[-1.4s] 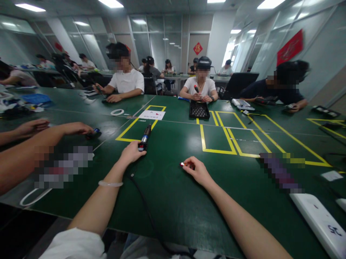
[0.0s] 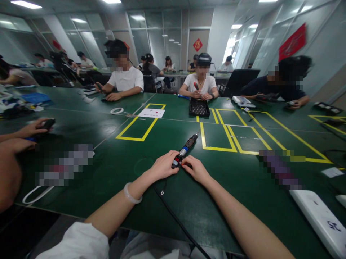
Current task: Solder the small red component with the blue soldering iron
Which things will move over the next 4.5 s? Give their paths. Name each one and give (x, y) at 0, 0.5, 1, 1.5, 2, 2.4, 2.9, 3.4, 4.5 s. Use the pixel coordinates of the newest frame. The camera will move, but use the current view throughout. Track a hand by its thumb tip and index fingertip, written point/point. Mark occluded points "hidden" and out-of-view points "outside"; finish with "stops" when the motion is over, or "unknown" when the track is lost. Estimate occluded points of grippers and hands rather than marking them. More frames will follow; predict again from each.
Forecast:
black and blue corded soldering tool: (185, 150) (185, 150) (167, 141) (130, 133) stops
small red component: (180, 163) (178, 163) hidden hidden hidden (128, 137) (182, 162) stops
left hand: (177, 168)/(181, 157) (182, 167)/(182, 154) (163, 155)/(162, 145) (128, 145)/(124, 139) (125, 142)/(121, 142) (131, 140)/(128, 139) (184, 161)/(189, 156) (182, 165)/(183, 161) (148, 144)/(144, 136)

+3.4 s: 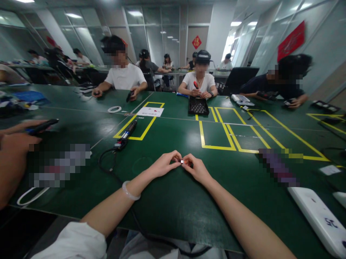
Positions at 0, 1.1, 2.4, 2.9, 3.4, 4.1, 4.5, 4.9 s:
black and blue corded soldering tool: (126, 134) (126, 134) (184, 150) (185, 150) (185, 149) (130, 131) (119, 133) (120, 132)
small red component: (182, 162) (182, 161) (182, 162) (179, 163) (179, 162) (153, 149) (140, 142) (126, 135)
left hand: (181, 164)/(183, 160) (146, 143)/(142, 135) (178, 167)/(181, 151) (180, 168)/(182, 152) (180, 164)/(181, 150) (129, 144)/(124, 137) (119, 143)/(115, 141) (129, 137)/(127, 137)

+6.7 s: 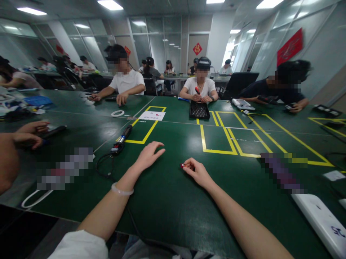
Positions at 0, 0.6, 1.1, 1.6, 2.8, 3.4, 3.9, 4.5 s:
black and blue corded soldering tool: (122, 139) (124, 137) (151, 139) (181, 151) (171, 147) (129, 137) stops
small red component: (183, 166) (182, 166) (181, 166) (183, 166) (165, 157) hidden hidden (180, 169)
left hand: (163, 151)/(163, 148) (128, 150)/(121, 143) (150, 153)/(147, 143) (176, 168)/(178, 153) (166, 160)/(167, 148) (129, 148)/(123, 141) (127, 144)/(124, 145) (180, 170)/(185, 161)

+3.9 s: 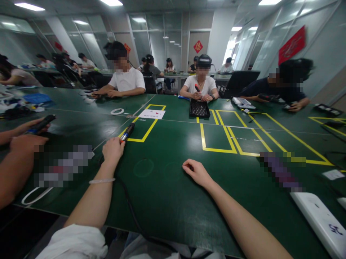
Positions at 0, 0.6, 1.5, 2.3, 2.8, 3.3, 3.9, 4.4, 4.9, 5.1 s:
black and blue corded soldering tool: (126, 135) (125, 136) (125, 136) (131, 136) (173, 146) (184, 154) (185, 153) (185, 151) (148, 136) (133, 135)
left hand: (126, 142)/(123, 143) (178, 168)/(184, 159) (176, 162)/(178, 160) (133, 149)/(128, 142) (170, 162)/(170, 150) (178, 171)/(181, 158) (180, 172)/(182, 158) (179, 166)/(181, 154) (144, 150)/(142, 141) (130, 147)/(126, 140)

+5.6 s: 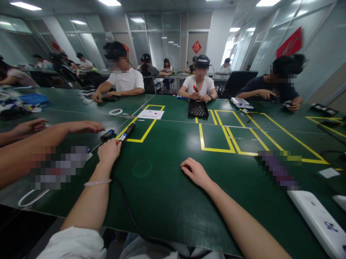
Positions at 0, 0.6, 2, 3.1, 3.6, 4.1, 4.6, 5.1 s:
black and blue corded soldering tool: (125, 135) (126, 135) (126, 135) (160, 141) (182, 153) (183, 153) (176, 147) (135, 136)
left hand: (122, 143)/(118, 144) (177, 167)/(181, 162) (140, 146)/(136, 137) (159, 157)/(157, 145) (178, 171)/(181, 155) (180, 170)/(181, 156) (170, 164)/(172, 151) (131, 149)/(130, 141)

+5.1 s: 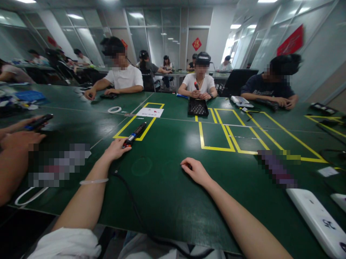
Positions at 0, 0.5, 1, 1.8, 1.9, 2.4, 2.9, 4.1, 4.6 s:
black and blue corded soldering tool: (135, 135) (126, 133) (127, 134) (127, 134) (127, 134) (127, 134) (127, 134) (164, 142) (181, 151)
small red component: hidden hidden (139, 140) (179, 164) stops
left hand: (130, 147)/(129, 139) (123, 146)/(120, 141) (140, 143)/(140, 142) (179, 167)/(181, 162) (179, 166)/(180, 163) (180, 165)/(181, 165) (149, 146)/(145, 136) (163, 158)/(162, 145) (177, 170)/(179, 154)

